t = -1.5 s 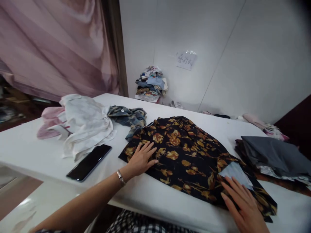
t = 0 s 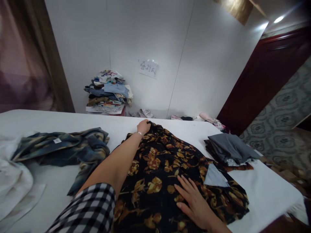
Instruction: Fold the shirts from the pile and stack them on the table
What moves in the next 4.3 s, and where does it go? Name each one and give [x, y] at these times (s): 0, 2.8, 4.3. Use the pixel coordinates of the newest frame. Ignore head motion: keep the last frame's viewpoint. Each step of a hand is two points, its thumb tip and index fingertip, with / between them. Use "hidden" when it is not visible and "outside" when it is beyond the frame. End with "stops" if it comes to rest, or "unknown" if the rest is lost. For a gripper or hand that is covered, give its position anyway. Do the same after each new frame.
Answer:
black and gold floral shirt: [168, 176] [171, 200] [159, 192]
left hand: [149, 124]/[150, 124] [123, 185]/[134, 183] unknown
right hand: [179, 204]/[174, 185] [296, 170]/[301, 160] [190, 170]/[186, 162]

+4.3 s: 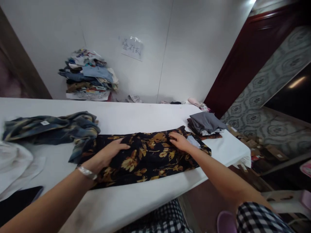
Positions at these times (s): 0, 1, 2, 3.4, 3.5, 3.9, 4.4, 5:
black and gold floral shirt: [146, 157] [140, 159] [142, 156] [146, 154] [146, 153] [146, 155] [155, 155] [156, 155]
right hand: [170, 140]/[168, 135] [179, 129]/[177, 128] [188, 128]/[184, 125] [188, 132]/[181, 127] [186, 133]/[179, 131] [188, 136]/[184, 137] [174, 143]/[174, 137] [158, 153]/[158, 145]

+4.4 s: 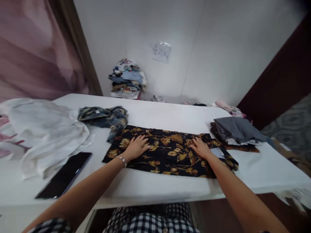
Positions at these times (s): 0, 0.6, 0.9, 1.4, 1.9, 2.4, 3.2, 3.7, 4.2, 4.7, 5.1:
black and gold floral shirt: [170, 152] [171, 152] [171, 152] [170, 154] [176, 153] [188, 154] [155, 151] [153, 150] [152, 150] [154, 151] [160, 152]
left hand: [148, 146]/[148, 140] [130, 134]/[130, 131] [116, 129]/[115, 131] [130, 140]/[125, 139] [140, 131]/[136, 128] [164, 132]/[159, 132] [129, 140]/[127, 139] [127, 141]/[124, 141] [128, 141]/[125, 140] [128, 141]/[125, 140] [130, 143]/[128, 141]
right hand: [191, 145]/[192, 139] [172, 151]/[174, 144] [172, 152]/[174, 144] [172, 151]/[173, 143] [175, 148]/[176, 139] [187, 140]/[185, 134] [178, 151]/[174, 147] [188, 143]/[186, 131] [194, 153]/[190, 147] [182, 161]/[181, 148] [132, 147]/[140, 133]

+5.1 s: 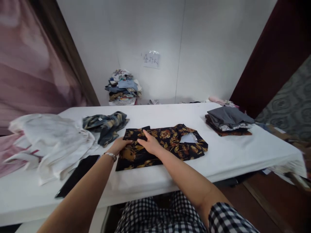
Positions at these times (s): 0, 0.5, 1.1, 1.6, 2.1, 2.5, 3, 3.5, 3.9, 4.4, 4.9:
black and gold floral shirt: [163, 146] [172, 144] [174, 143] [173, 145] [175, 143] [174, 144] [167, 140] [166, 138] [171, 111] [167, 142] [167, 143]
left hand: [134, 141]/[132, 140] [155, 120]/[154, 122] [158, 139]/[154, 135] [168, 127]/[165, 120] [175, 130]/[175, 128] [176, 129]/[174, 129] [165, 125]/[162, 126] [165, 125]/[164, 124] [157, 104]/[156, 96] [149, 154]/[149, 141] [153, 135]/[152, 136]
right hand: [137, 141]/[142, 131] [164, 131]/[157, 131] [179, 143]/[179, 137] [191, 158]/[191, 158] [184, 153]/[184, 157] [181, 150]/[179, 153] [181, 146]/[184, 147] [175, 139]/[174, 140] [183, 116]/[184, 114] [187, 156]/[183, 150] [182, 138]/[181, 134]

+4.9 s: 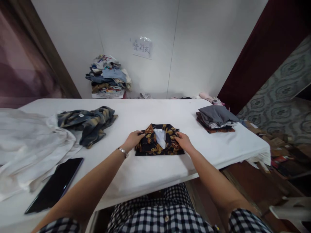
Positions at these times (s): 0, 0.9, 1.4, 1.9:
left hand: [145, 134]/[143, 134] [155, 139]/[153, 133] [147, 132]/[146, 128] [147, 135]/[147, 132]
right hand: [174, 136]/[174, 132] [166, 141]/[166, 134] [175, 132]/[173, 129] [165, 125]/[163, 126]

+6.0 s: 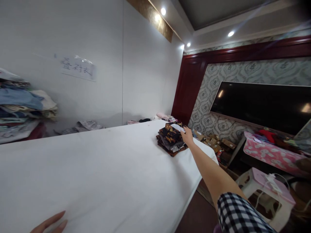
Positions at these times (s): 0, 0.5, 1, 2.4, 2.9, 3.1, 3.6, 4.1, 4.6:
blue-gray plaid shirt: hidden outside outside outside [89, 187] [96, 178] [106, 179] [112, 183] [84, 218]
right hand: [181, 131]/[183, 127] [174, 132]/[174, 132] unknown

